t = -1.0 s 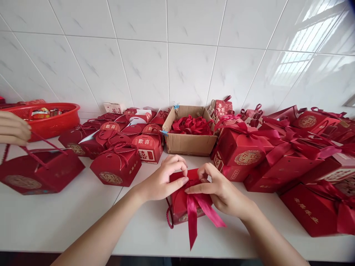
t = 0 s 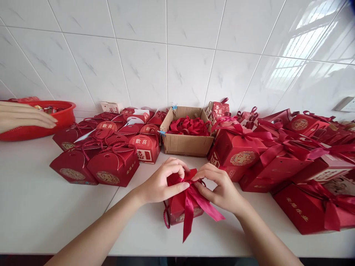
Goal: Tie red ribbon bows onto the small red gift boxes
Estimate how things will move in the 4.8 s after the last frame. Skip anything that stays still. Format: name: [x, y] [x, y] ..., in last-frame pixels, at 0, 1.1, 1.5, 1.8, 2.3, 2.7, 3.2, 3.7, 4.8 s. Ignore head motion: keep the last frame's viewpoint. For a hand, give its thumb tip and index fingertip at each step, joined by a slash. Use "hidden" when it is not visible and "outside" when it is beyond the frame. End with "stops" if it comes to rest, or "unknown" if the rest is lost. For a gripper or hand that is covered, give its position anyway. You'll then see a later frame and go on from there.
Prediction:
left hand: [188, 184]/[180, 184] [191, 176]/[176, 182] [193, 181]/[174, 183] [193, 180]/[176, 183] [191, 180]/[176, 183] [190, 180]/[175, 182] [192, 184]/[176, 183] stops
right hand: [198, 183]/[194, 183] [201, 180]/[194, 181] [204, 179]/[201, 180] [208, 178]/[205, 178] [202, 179]/[199, 167] [201, 183]/[200, 179] [200, 174]/[198, 173] [207, 165]/[207, 179] [208, 178]/[198, 179]

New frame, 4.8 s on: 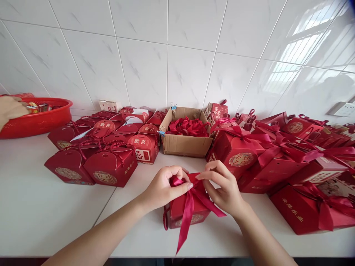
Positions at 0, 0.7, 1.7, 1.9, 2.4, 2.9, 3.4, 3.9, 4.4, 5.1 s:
small red gift box with cord handles: [187, 205] [186, 206] [186, 207] [188, 208] [188, 203] [187, 202] [187, 203] [188, 204] [189, 212] [203, 229]
red satin ribbon bow: [192, 189] [191, 191] [191, 192] [191, 189] [187, 191] [187, 192] [186, 192] [188, 190] [187, 195] [204, 207]
left hand: [192, 184]/[175, 185] [192, 187]/[184, 189] [190, 189]/[175, 186] [190, 183]/[181, 190] [188, 180]/[173, 185] [188, 178]/[169, 181] [183, 165]/[169, 180] [181, 165]/[173, 186] [174, 167]/[178, 176] [131, 216]/[135, 203]
right hand: [207, 179]/[198, 179] [204, 181]/[195, 189] [202, 182]/[195, 186] [203, 182]/[192, 187] [198, 187]/[184, 191] [193, 191]/[183, 192] [194, 190]/[183, 191] [203, 176]/[196, 166] [202, 188]/[193, 178] [211, 247]/[228, 189]

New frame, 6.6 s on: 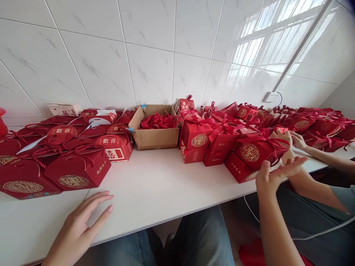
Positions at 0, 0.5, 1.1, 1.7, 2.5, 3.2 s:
small red gift box with cord handles: [78, 170] [78, 170] [85, 173] [119, 180] [143, 176] [144, 176]
left hand: [110, 207]/[111, 198] [109, 211]/[111, 202] [90, 178]/[67, 165] [105, 195]/[108, 182] [123, 201]/[130, 197] [129, 201]/[131, 195]
right hand: [262, 161]/[309, 157] [191, 185]/[193, 163] [153, 175]/[145, 165] [155, 166]/[151, 156] [159, 157]/[156, 160] [141, 125]/[148, 132]

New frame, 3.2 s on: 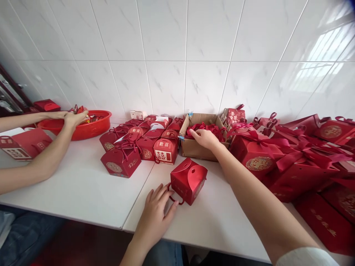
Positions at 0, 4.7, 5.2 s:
small red gift box with cord handles: [189, 181] [195, 175] [196, 174]
long red satin ribbon: hidden [213, 177] [212, 165]
right hand: [192, 131]/[196, 138] [210, 160]/[206, 155] [217, 136]/[215, 142]

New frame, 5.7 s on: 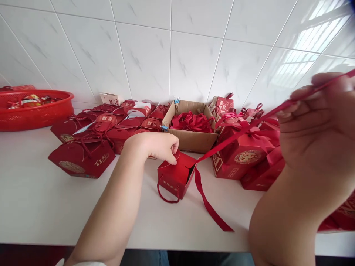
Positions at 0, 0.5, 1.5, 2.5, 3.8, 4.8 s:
small red gift box with cord handles: [176, 176] [178, 174] [176, 176] [174, 172] [188, 176] [188, 176]
long red satin ribbon: [199, 163] [191, 173] [188, 171] [181, 158] [185, 147] [196, 152]
right hand: [325, 84]/[304, 88] [179, 147]/[192, 155] [172, 154]/[179, 160] [198, 167]/[197, 168] [203, 126]/[200, 121] [229, 100]/[232, 95]

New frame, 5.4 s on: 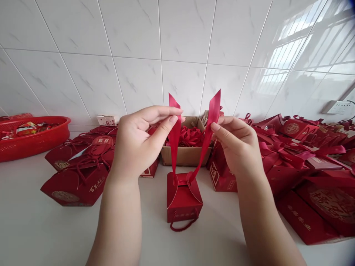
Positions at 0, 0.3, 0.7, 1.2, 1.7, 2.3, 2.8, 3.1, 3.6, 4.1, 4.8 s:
long red satin ribbon: [183, 178] [182, 180] [183, 180] [185, 177] [188, 181] [189, 184] [189, 184] [189, 183] [190, 181] stops
left hand: [178, 120]/[185, 114] [176, 125]/[181, 111] [175, 123]/[177, 110] [177, 124]/[184, 116] [180, 124]/[184, 115] [184, 124]/[186, 118] [184, 125]/[187, 118] [185, 124]/[188, 119] [183, 123]/[187, 118] [181, 119]/[181, 117] [186, 126]/[171, 124]
right hand: [213, 127]/[213, 125] [210, 129]/[210, 128] [210, 129]/[210, 128] [218, 123]/[217, 122] [220, 123]/[220, 121] [220, 126]/[222, 124] [219, 127]/[222, 126] [219, 126]/[222, 125] [223, 124]/[227, 120] [225, 121]/[232, 115] [221, 125]/[225, 116]

